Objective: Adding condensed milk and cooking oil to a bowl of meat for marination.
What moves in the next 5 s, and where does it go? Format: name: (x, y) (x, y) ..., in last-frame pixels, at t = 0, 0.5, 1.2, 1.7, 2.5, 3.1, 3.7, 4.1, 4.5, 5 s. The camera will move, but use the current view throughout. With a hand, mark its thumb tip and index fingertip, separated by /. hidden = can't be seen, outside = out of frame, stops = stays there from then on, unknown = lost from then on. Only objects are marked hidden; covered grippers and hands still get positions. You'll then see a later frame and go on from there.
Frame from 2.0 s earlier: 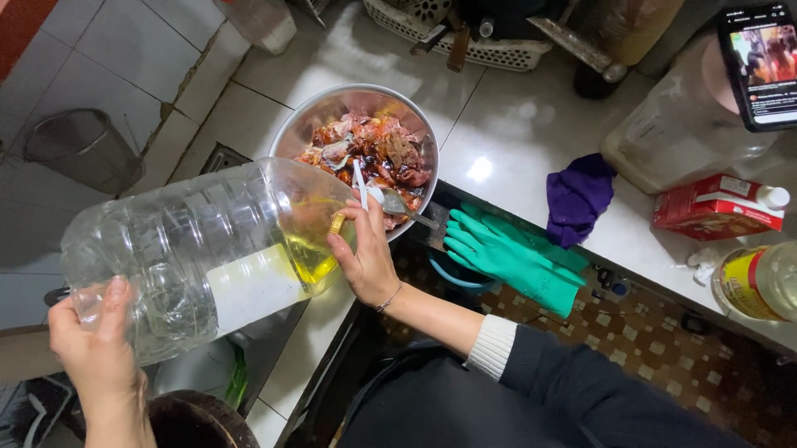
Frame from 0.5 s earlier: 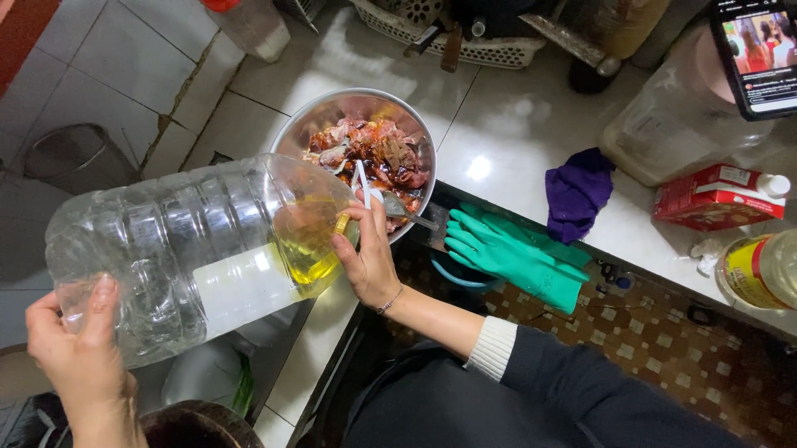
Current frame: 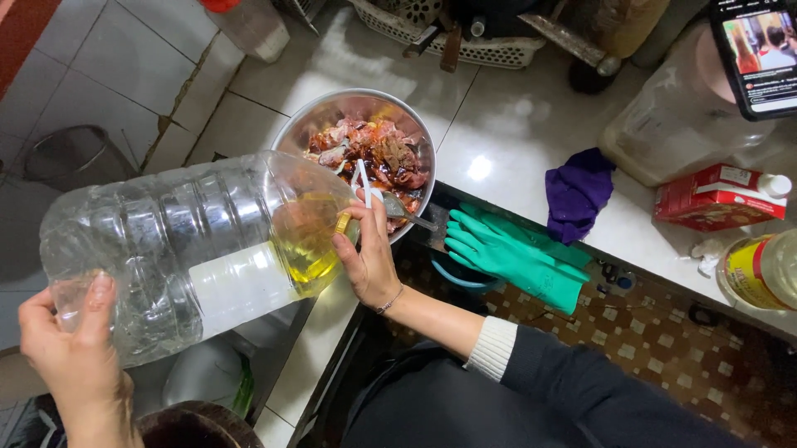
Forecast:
large clear plastic cooking oil bottle: (197, 251) (191, 249) (190, 272) (248, 298) (279, 304) (281, 314) (272, 319) (270, 318) stops
metal spoon: (406, 213) (406, 213) (406, 213) (406, 213) (406, 214) (377, 185) (359, 125) (355, 132) (379, 180) (401, 224)
yellow bottle cap: (342, 224) (343, 224) (325, 231) (227, 302) hidden hidden hidden hidden hidden hidden
left hand: (103, 279)/(70, 285) (95, 276)/(59, 284) (92, 317)/(77, 324) (221, 373)/(246, 352) (229, 386)/(247, 355) (228, 392)/(253, 356) (221, 394)/(237, 361) (221, 393)/(237, 359) (230, 389)/(240, 357) (243, 388)/(256, 358)
right hand: (338, 236)/(340, 218) (338, 236)/(339, 217) (319, 245)/(322, 223) (218, 327)/(233, 282) (435, 214)/(441, 232) (390, 191)/(390, 201) (362, 129)/(369, 129) (370, 140)/(371, 138) (438, 205)/(442, 201) (414, 232)/(415, 247)

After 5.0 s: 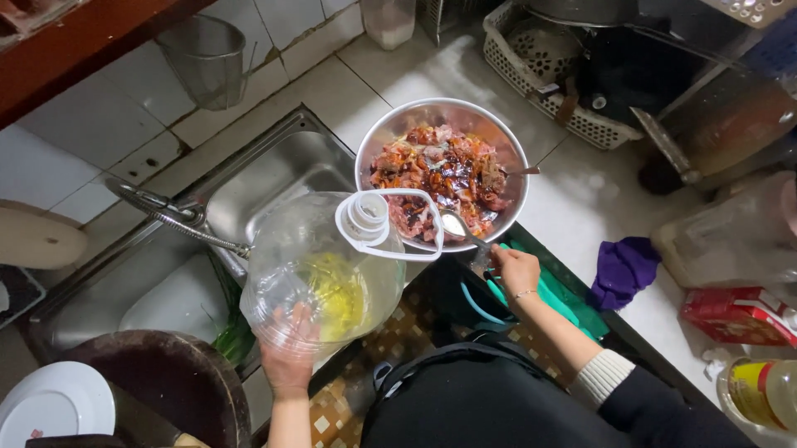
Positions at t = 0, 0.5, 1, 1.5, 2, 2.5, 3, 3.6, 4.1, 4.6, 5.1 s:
large clear plastic cooking oil bottle: (324, 269) (328, 270) (328, 267) (330, 268) (335, 270) (316, 292) (296, 282) (304, 254) (304, 247) (308, 238) (312, 232)
left hand: (272, 333)/(291, 308) (260, 331)/(282, 303) (258, 329)/(282, 303) (258, 326)/(281, 302) (248, 326)/(268, 308) (194, 338)/(208, 327) (168, 312)/(165, 305) (175, 266)/(173, 258) (168, 252)/(168, 243) (174, 236)/(166, 224) (179, 229)/(171, 212)
right hand: (493, 245)/(489, 258) (502, 245)/(494, 261) (488, 248)/(484, 271) (487, 258)/(498, 285) (443, 289)/(436, 263) (424, 306)/(419, 272) (415, 297)/(417, 255) (421, 286)/(427, 242) (423, 284)/(431, 240) (428, 280)/(437, 237) (431, 278)/(441, 236)

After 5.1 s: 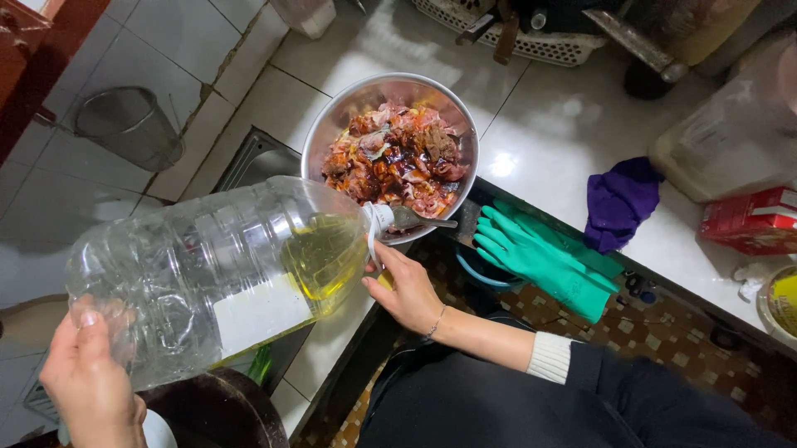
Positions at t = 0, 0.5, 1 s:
left hand: (88, 316)/(90, 299) (87, 312)/(84, 293) (84, 310)/(77, 289)

